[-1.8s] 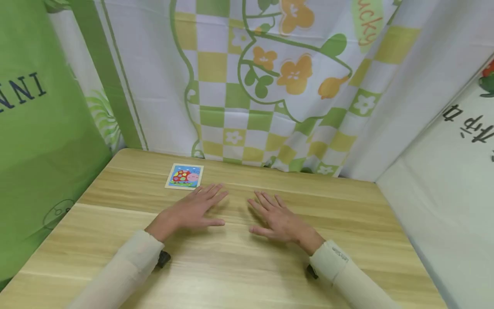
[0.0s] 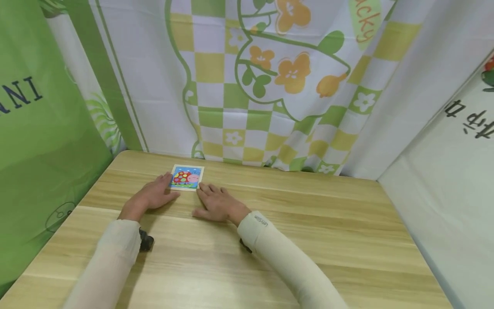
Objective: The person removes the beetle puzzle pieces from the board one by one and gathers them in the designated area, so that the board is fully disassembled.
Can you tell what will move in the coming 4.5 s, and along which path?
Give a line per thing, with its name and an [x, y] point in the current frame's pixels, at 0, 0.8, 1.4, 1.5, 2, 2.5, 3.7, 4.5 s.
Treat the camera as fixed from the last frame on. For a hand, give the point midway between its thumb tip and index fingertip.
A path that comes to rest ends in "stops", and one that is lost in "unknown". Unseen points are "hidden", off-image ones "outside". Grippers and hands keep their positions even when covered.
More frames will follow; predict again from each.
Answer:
wooden beetle puzzle board: [186, 178] [191, 182] [205, 192] [208, 194] [223, 206] [230, 215] stops
right hand: [199, 199] [205, 201] [220, 212] [223, 215] [241, 231] [250, 242] [249, 214] [246, 213]

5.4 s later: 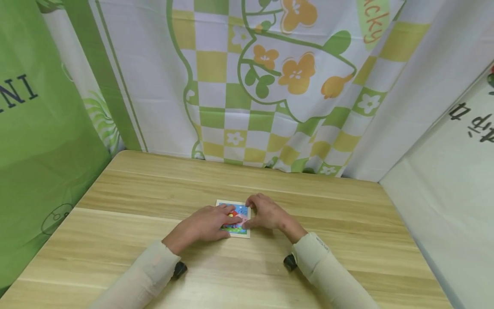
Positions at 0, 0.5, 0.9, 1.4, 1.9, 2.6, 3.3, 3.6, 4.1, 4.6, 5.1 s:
blue corner puzzle piece: [243, 209] [243, 209] [243, 209] [243, 209] [243, 209] [243, 211] [243, 210] [251, 209] [276, 204] [306, 198] [320, 198]
right hand: [248, 215] [248, 216] [247, 215] [246, 214] [248, 213] [249, 209] [252, 204] [258, 202] [282, 198] [311, 193] [326, 194]

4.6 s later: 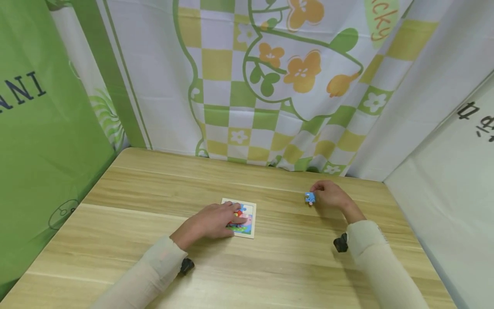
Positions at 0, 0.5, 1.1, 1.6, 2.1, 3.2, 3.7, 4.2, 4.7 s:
blue corner puzzle piece: [310, 197] [324, 197] stops
right hand: [315, 192] [330, 193] [331, 194] [332, 193] [332, 193] [264, 202] [250, 211] [249, 211] [249, 207]

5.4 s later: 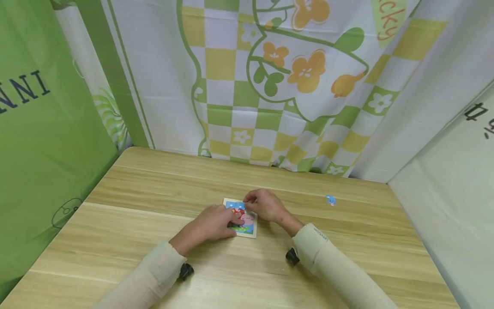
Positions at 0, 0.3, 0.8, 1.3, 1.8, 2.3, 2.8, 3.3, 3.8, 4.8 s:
blue and red puzzle piece: [240, 206] [240, 207] [246, 204] [268, 201] [291, 196] [300, 194] stops
right hand: [248, 204] [248, 204] [255, 201] [276, 197] [298, 191] [307, 189] [305, 189] [305, 191] [304, 191] [250, 205]

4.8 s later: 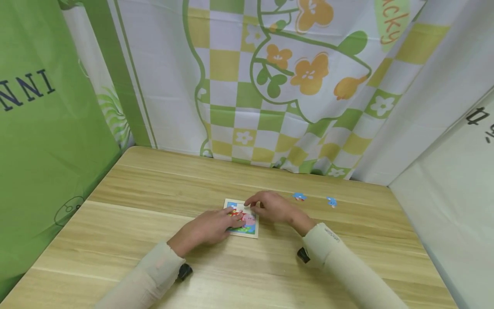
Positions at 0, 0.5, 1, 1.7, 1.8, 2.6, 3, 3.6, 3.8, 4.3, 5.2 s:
blue puzzle piece with yellow tab: [232, 205] [232, 205] [232, 205] [232, 205] [232, 205] [231, 206] [231, 205] [239, 201] [248, 198] [270, 193] [276, 193]
right hand: [252, 205] [245, 208] [242, 209] [242, 209] [241, 209] [240, 210] [240, 210] [247, 204] [255, 202] [277, 196] [283, 197]

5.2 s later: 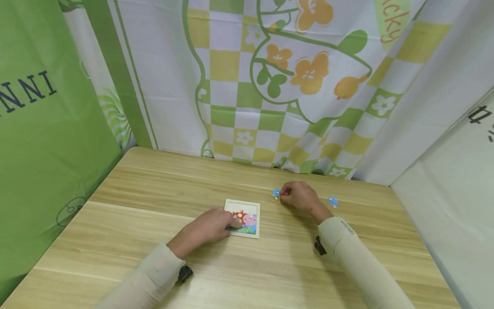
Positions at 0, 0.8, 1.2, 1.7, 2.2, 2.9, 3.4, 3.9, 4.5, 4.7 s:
right hand: [284, 197] [282, 195] [269, 203] [256, 216] [256, 220] [257, 217] stops

